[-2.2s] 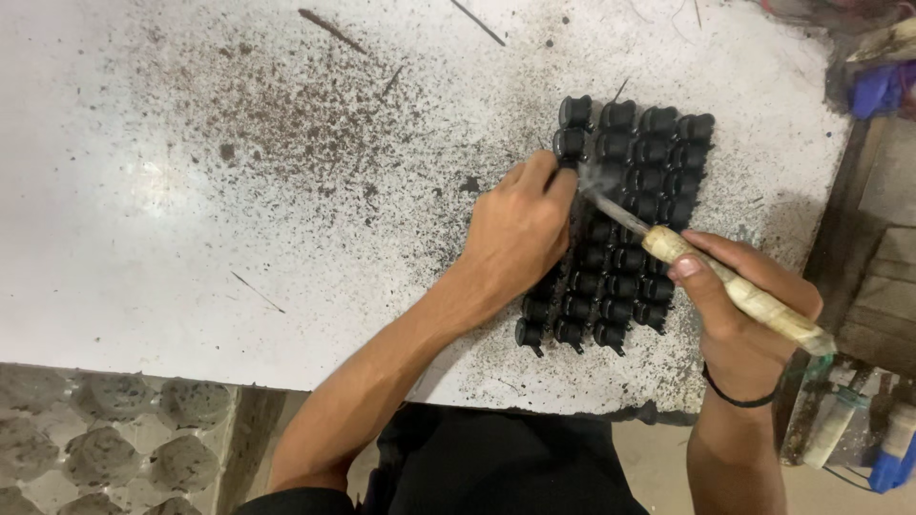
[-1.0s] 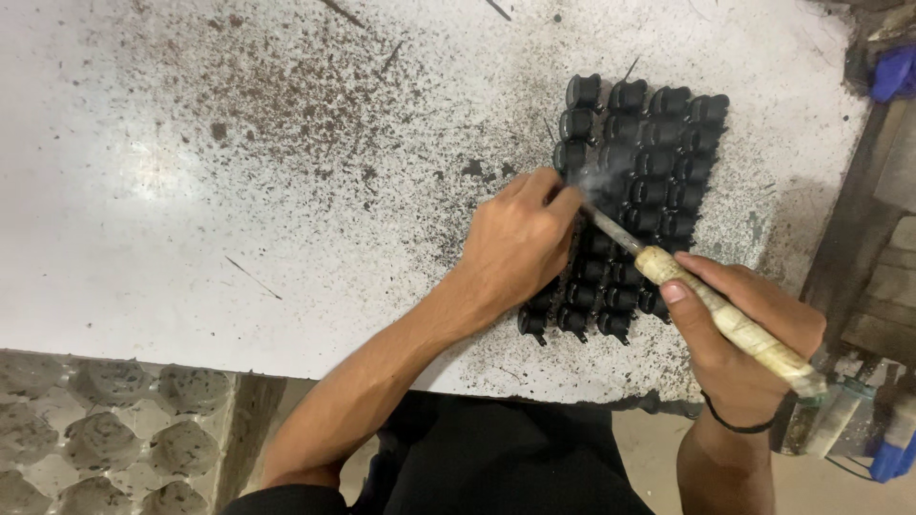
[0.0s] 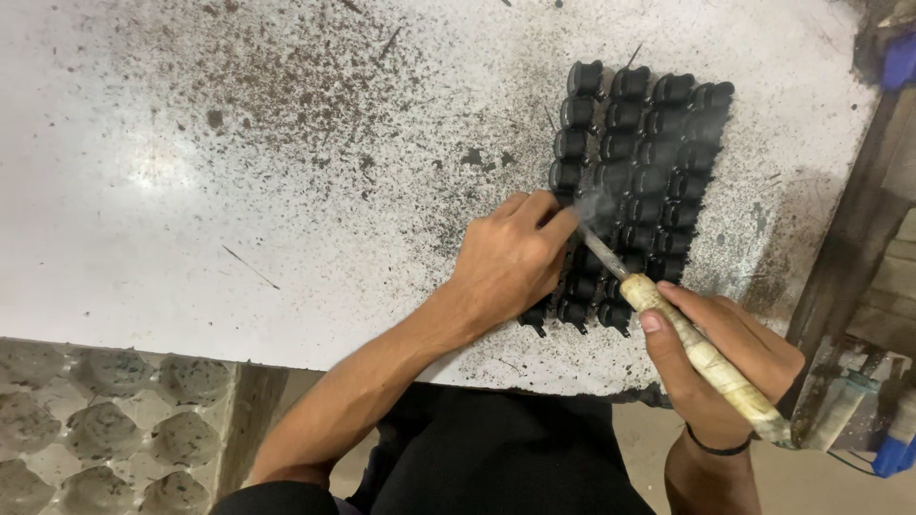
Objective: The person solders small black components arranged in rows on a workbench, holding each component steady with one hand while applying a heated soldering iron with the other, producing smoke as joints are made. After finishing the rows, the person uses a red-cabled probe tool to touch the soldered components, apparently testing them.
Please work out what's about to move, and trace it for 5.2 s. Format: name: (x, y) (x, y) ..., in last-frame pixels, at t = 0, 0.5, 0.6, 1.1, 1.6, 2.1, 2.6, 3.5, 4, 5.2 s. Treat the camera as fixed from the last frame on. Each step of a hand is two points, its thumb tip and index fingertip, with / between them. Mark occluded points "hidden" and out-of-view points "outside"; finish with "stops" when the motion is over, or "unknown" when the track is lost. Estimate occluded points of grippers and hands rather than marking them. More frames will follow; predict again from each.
cream-handled soldering iron: (670, 323) (676, 350) (673, 352) (662, 354) (683, 372) (660, 386) (661, 391) (651, 415) (677, 417) (623, 447)
short piece of solder wire: (569, 223) (566, 241) (564, 248) (557, 259) (550, 270) (570, 287) hidden hidden (541, 310) hidden
left hand: (556, 238)/(572, 209) (543, 255)/(554, 237) (542, 257)/(553, 246) (556, 266)/(565, 251) (529, 289)/(537, 269) (537, 315)/(553, 284) (556, 301)/(567, 282) (538, 333)/(549, 312) (527, 320)/(528, 309) (525, 352)/(539, 337)
right hand: (651, 308)/(674, 284) (674, 347)/(684, 327) (672, 347)/(683, 328) (646, 343)/(665, 320) (687, 371)/(693, 342) (654, 381)/(672, 355) (646, 378)/(667, 354) (641, 409)/(661, 387) (669, 409)/(676, 386) (610, 435)/(630, 414)

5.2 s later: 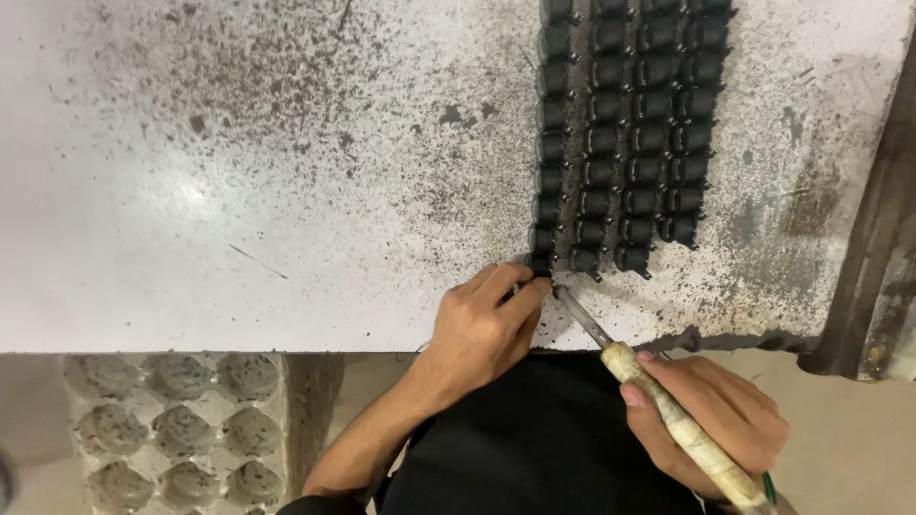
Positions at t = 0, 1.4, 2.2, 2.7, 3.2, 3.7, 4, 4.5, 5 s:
cream-handled soldering iron: (647, 389) (638, 365) (645, 356) (654, 358) (643, 362) (661, 339) (647, 337) (652, 329) (652, 330)
left hand: (532, 303)/(543, 284) (532, 297)/(544, 275) (534, 298)/(547, 270) (526, 292)/(542, 272) (526, 288)/(538, 271) (538, 279)/(557, 257) (528, 262)/(545, 244) (533, 271)/(552, 243) (530, 257)/(547, 240)
right hand: (631, 378)/(651, 353) (644, 380)/(646, 348) (661, 373)/(658, 344) (672, 379)/(673, 347) (650, 376)/(653, 346) (684, 358)/(686, 329) (657, 353)/(663, 321) (672, 350)/(669, 320) (668, 345)/(669, 317)

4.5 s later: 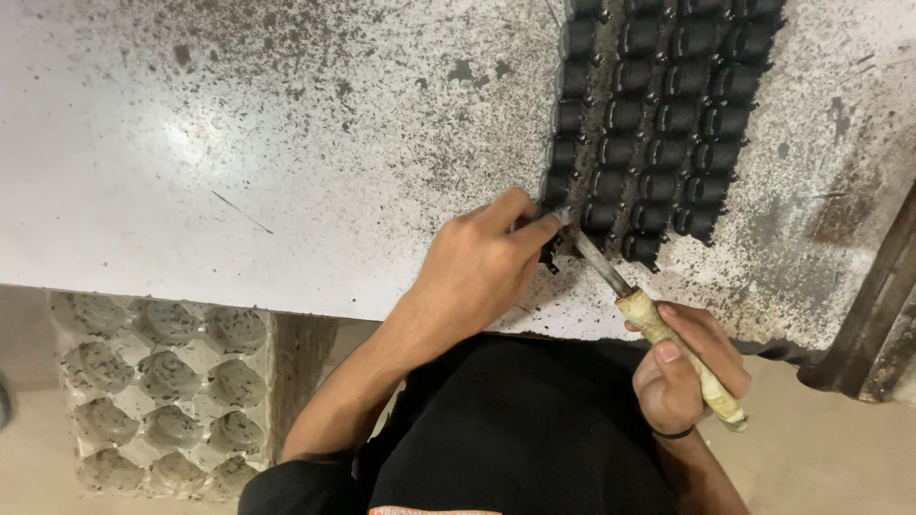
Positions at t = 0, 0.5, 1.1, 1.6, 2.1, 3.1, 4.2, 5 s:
cream-handled soldering iron: (651, 322) (652, 323) (648, 325) (718, 308) (652, 296) (655, 289) (684, 275) (669, 258)
short piece of solder wire: hidden hidden hidden (575, 244) (568, 186) hidden (639, 202) hidden
left hand: (532, 248)/(556, 221) (531, 234)/(551, 217) (540, 234)/(555, 218) (535, 264)/(564, 241) (528, 209)/(553, 182) (552, 205)/(562, 184) (533, 245)/(576, 195) (550, 174)/(554, 163)
right hand: (669, 346)/(671, 314) (666, 341)/(671, 311) (657, 341)/(668, 307) (739, 333)/(739, 298) (661, 317)/(673, 285) (671, 310)/(674, 282) (706, 296)/(707, 264) (680, 277)/(687, 243)

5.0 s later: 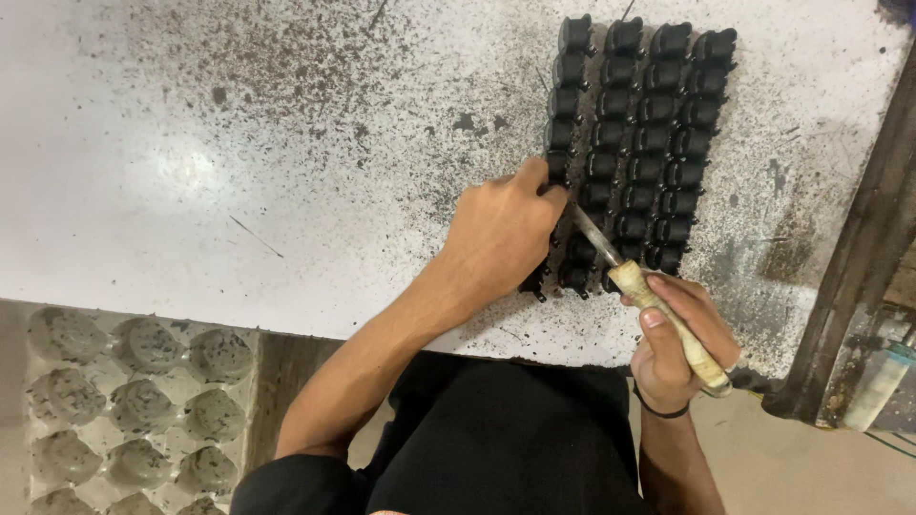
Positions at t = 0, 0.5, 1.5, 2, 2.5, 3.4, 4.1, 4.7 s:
cream-handled soldering iron: (644, 295) (646, 289) (652, 287) (660, 268) (653, 263) (667, 255) (699, 244) (659, 228)
left hand: (539, 218)/(543, 209) (538, 212)/(553, 196) (541, 208)/(547, 198) (550, 156)/(587, 113) (544, 175)/(545, 171) (544, 182)/(550, 173) (546, 182)/(557, 168) (538, 154)/(555, 134)
right hand: (653, 311)/(659, 282) (662, 306)/(661, 279) (652, 301)/(660, 273) (676, 286)/(680, 261) (661, 279)/(673, 251) (686, 275)/(685, 248) (715, 271)/(714, 246) (671, 243)/(679, 217)

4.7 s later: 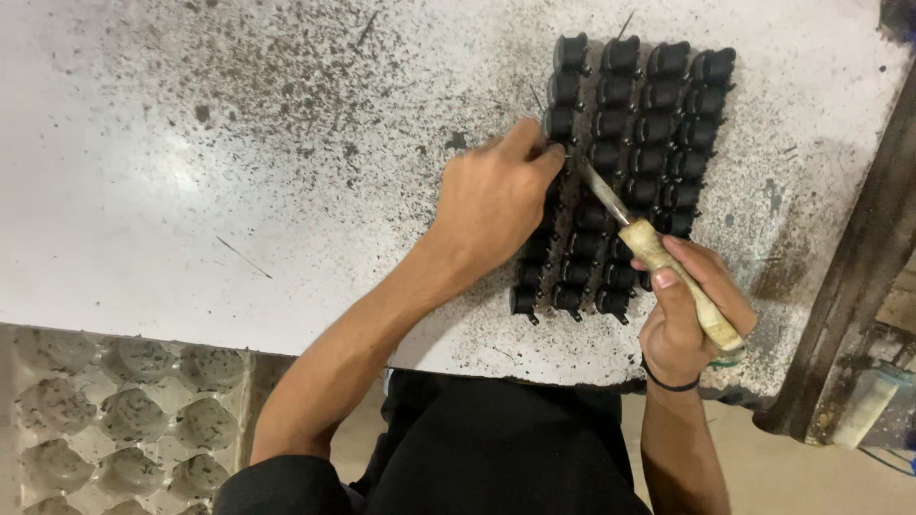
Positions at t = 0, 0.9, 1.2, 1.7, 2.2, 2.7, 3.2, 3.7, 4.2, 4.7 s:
cream-handled soldering iron: (654, 253) (662, 244) (665, 247) (662, 250) (822, 412) (894, 457) (887, 403) stops
blue-handled soldering iron with cream tape: hidden hidden hidden hidden hidden outside outside (914, 440) outside (725, 399)
short piece of solder wire: (568, 156) hidden hidden hidden (571, 127) (624, 416) (627, 419) (641, 413) (648, 443) (687, 387)
left hand: (533, 176)/(550, 156) (542, 166)/(557, 155) (542, 164)/(554, 155) (546, 163)/(553, 154) (539, 143)/(553, 130) (602, 406)/(621, 409) (608, 414)/(620, 414) (629, 416)/(634, 409) (635, 441)/(644, 437) (681, 390)/(685, 387)
right hand: (666, 270)/(675, 244) (682, 261)/(679, 241) (684, 261)/(687, 237) (670, 267)/(678, 239) (843, 425)/(849, 402) outside/(891, 448) (899, 400)/(909, 402) (840, 421)/(866, 433) (804, 481)/(841, 514) (660, 396)/(704, 387)

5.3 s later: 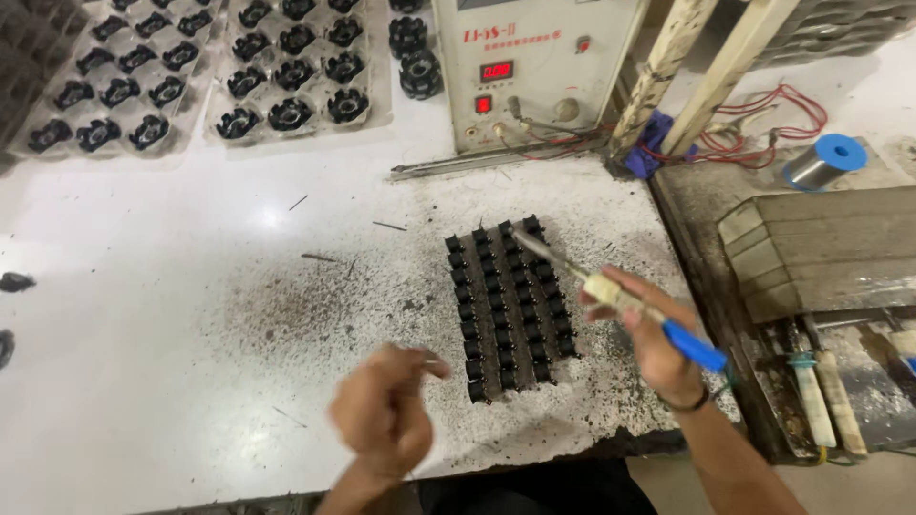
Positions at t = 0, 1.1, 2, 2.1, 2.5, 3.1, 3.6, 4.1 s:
blue-handled soldering iron with cream tape: (620, 299) (542, 254) (544, 252) (546, 250) (543, 253) (548, 266) stops
short piece of solder wire: (451, 372) (462, 245) (464, 246) (464, 245) (464, 251) (464, 261) (468, 261) hidden
left hand: (409, 361)/(435, 360) (453, 248)/(458, 245) (454, 251)/(459, 247) (453, 251)/(459, 247) (454, 248)/(457, 247) (450, 267)/(458, 260) stops
right hand: (624, 309)/(602, 272) (542, 269)/(540, 250) (548, 266)/(545, 246) (548, 266)/(544, 246) (548, 266)/(543, 245) (548, 279)/(544, 261) stops

